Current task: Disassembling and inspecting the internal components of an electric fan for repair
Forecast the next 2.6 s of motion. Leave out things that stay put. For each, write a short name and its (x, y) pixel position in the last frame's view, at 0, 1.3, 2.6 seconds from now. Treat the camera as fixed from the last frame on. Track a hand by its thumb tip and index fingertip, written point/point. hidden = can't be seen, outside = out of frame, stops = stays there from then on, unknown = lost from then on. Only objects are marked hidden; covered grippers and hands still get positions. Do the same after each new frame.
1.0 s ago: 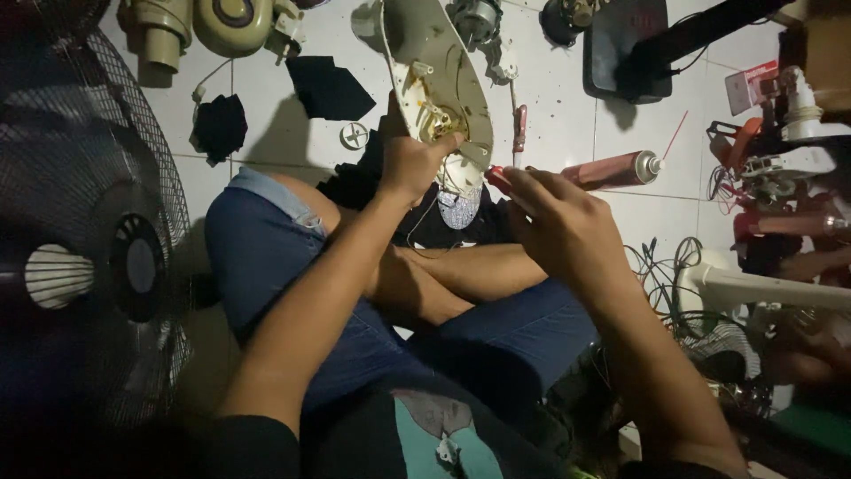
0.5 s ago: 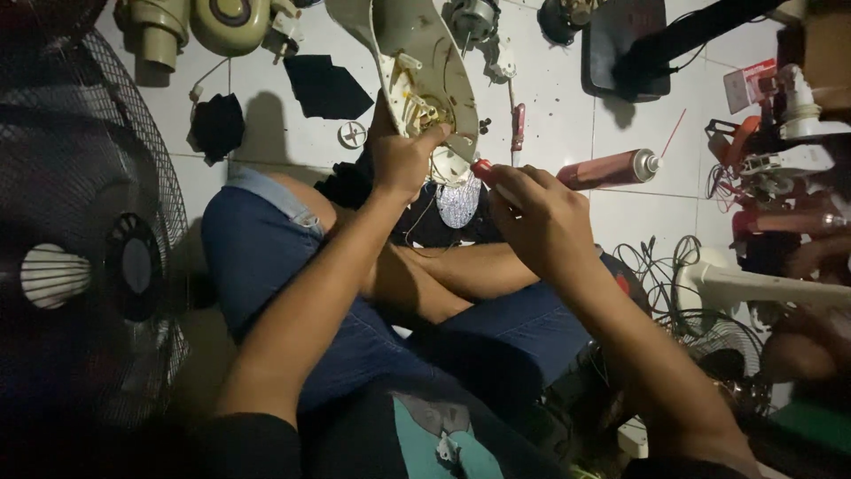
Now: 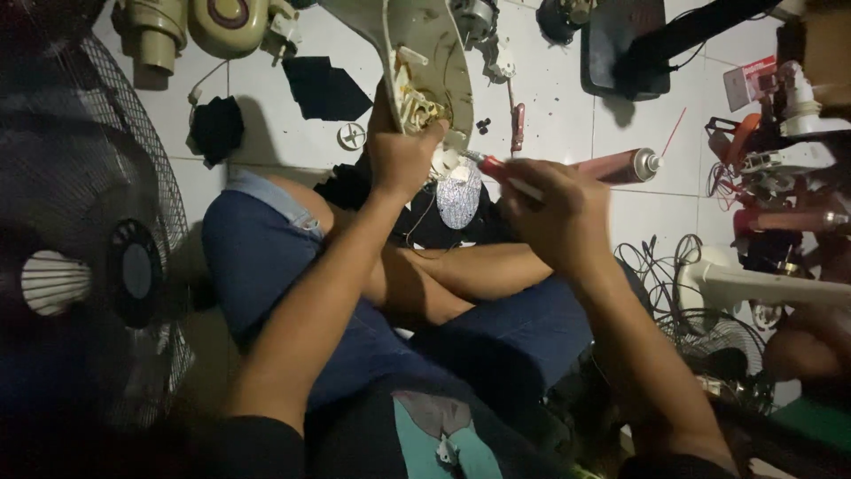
cream plastic fan housing: (425, 67) (431, 63) (449, 62)
left hand: (441, 121)/(403, 71) (438, 120)/(420, 87) (451, 122)/(416, 65)
right hand: (509, 184)/(503, 167) (506, 168)/(501, 155) (521, 187)/(540, 171)

